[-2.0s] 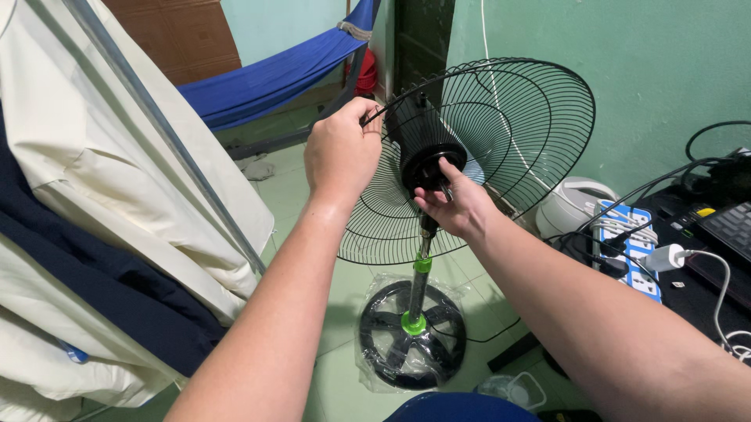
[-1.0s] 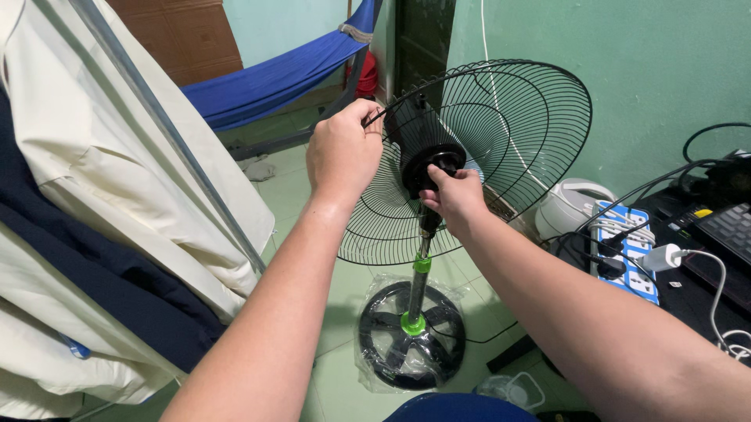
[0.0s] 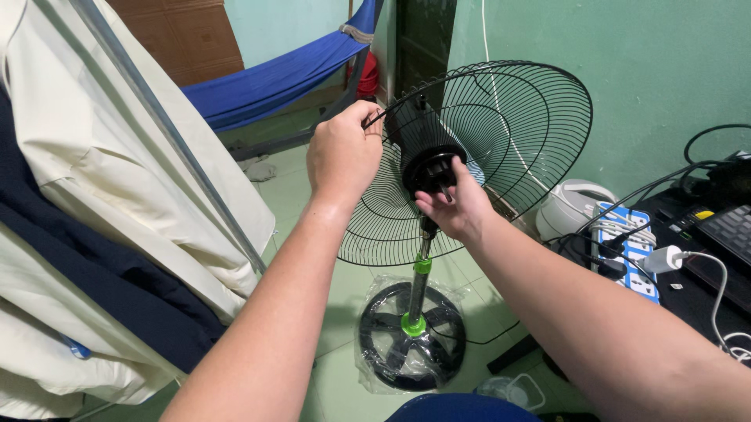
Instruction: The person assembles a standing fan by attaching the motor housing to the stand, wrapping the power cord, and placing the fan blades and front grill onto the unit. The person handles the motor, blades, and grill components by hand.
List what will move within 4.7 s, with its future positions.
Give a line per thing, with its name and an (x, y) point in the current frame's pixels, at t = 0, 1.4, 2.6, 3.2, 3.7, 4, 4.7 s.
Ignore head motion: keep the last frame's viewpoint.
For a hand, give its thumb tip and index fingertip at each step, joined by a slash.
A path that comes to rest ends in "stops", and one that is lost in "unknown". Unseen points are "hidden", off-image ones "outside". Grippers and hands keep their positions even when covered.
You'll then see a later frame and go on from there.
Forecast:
right hand: (458, 160)/(440, 187) (459, 165)/(447, 182) (456, 171)/(445, 176) (445, 165)/(439, 178) (448, 167)/(425, 186) (458, 169)/(454, 178) (452, 166)/(447, 182)

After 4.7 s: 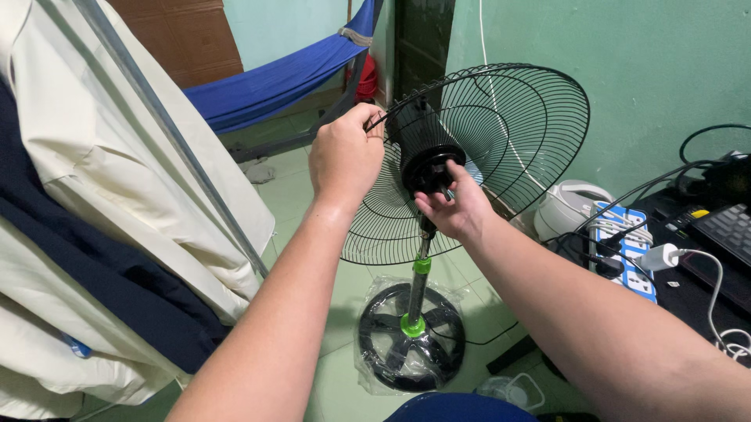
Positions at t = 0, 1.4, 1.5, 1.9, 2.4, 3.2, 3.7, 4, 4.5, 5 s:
black plastic locking nut: (437, 178) (441, 179) (441, 180) (437, 184) (447, 191) (466, 201) (482, 195) (484, 189) stops
left hand: (380, 117)/(381, 113) (382, 116)/(382, 113) (381, 118)/(383, 113) (379, 119)/(380, 115) (379, 119)/(379, 114) (380, 118)/(379, 115) (388, 135)/(374, 112) (371, 133)/(371, 120) (362, 138)/(356, 128) (364, 142)/(358, 138)
right hand: (452, 165)/(447, 182) (457, 165)/(428, 185) (453, 166)/(442, 184) (441, 170)/(440, 180) (462, 175)/(453, 189) (481, 182)/(460, 199) (500, 173)/(479, 196) (503, 168)/(482, 193) (507, 167)/(487, 193) (507, 165)/(488, 186)

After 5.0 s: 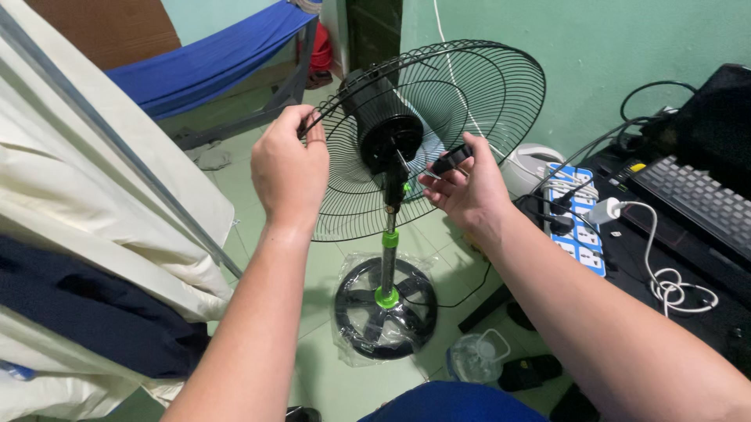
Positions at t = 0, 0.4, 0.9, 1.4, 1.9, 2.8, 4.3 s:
black plastic locking nut: (451, 159) (447, 161) (464, 173) (466, 173) (466, 175) (638, 213) outside
black wire rear fan grill: (408, 141) (409, 144) (373, 148) stops
left hand: (316, 116)/(310, 112) (314, 121)/(304, 116) (272, 137)/(234, 114) (269, 149)/(206, 128) (300, 177)/(224, 148) (590, 232)/(580, 222) outside
right hand: (468, 136)/(450, 158) (459, 138)/(446, 149) (478, 147)/(460, 161) (481, 147)/(463, 165) (482, 150)/(464, 165) (656, 200)/(638, 199) outside

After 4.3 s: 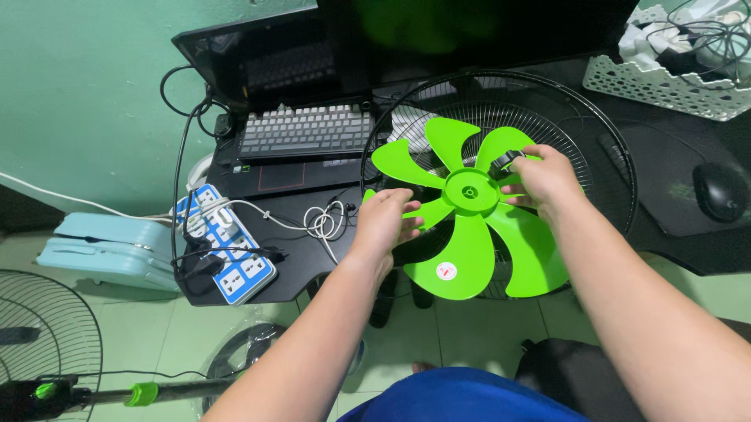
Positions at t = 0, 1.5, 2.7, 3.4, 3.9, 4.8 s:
black wire rear fan grill: (29, 358) (29, 358) (29, 358) (29, 358) outside outside
left hand: (406, 193)/(412, 194) (145, 298)/(164, 294) outside outside outside outside
right hand: (514, 167)/(522, 150) (240, 192)/(243, 185) outside outside/(9, 281) (17, 216)/(91, 204) (35, 180)/(49, 178)

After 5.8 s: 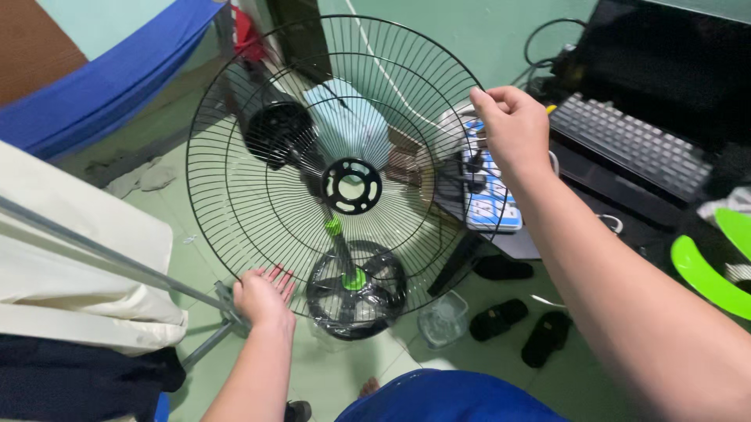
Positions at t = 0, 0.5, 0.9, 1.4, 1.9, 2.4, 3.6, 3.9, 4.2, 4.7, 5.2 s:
black wire rear fan grill: (351, 185) (408, 173) (618, 150) outside outside outside hidden hidden hidden hidden hidden
black fan motor housing on stand: (270, 121) (270, 121) (270, 121) (270, 121) (270, 121) (270, 121) (270, 121) (295, 104) (287, 105) (275, 105) (262, 111)
left hand: (258, 272)/(259, 270) (272, 256)/(278, 251) (393, 166)/(395, 168) (584, 209)/(587, 191) (648, 233)/(644, 230) (629, 243)/(623, 232) (287, 108)/(291, 125) (280, 108)/(299, 121) (280, 113)/(299, 126) (281, 109)/(298, 121) (285, 107)/(299, 121)
right hand: (474, 91)/(476, 99) (584, 80)/(580, 91) outside outside outside outside (393, 136)/(384, 157) (349, 149)/(351, 163) (344, 152)/(345, 167) (381, 167)/(375, 185) (363, 192)/(367, 191)

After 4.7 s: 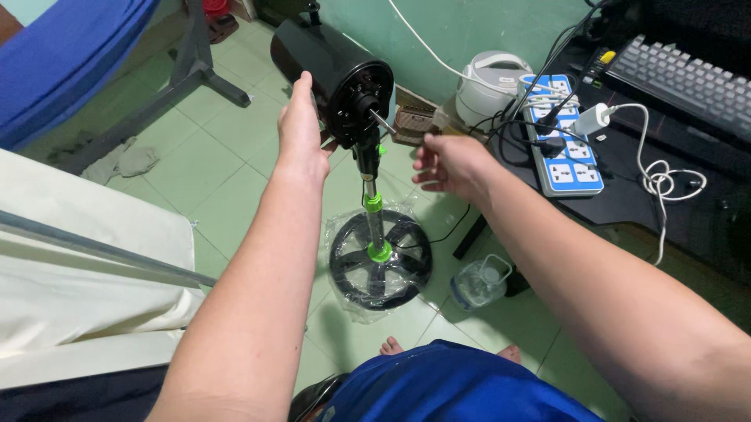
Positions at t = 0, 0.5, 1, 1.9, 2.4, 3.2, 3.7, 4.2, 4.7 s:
black fan motor housing on stand: (334, 79) (328, 91) (305, 96) (341, 103) (347, 108) (332, 116) (317, 129) (317, 104) (318, 107)
left hand: (304, 74)/(321, 85) (314, 71)/(323, 86) (293, 54)/(273, 99) (355, 62)/(285, 85) (356, 72)/(321, 72) (362, 105)/(320, 69) (341, 115)/(309, 83) (332, 88)/(271, 59) (337, 86)/(285, 60)
right hand: (426, 134)/(419, 155) (396, 161)/(397, 159) (375, 170)/(380, 168) (351, 171)/(355, 156) (351, 184)/(358, 170) (337, 192)/(358, 169) (332, 205)/(353, 182) (530, 121)/(535, 108) (534, 133)/(540, 134)

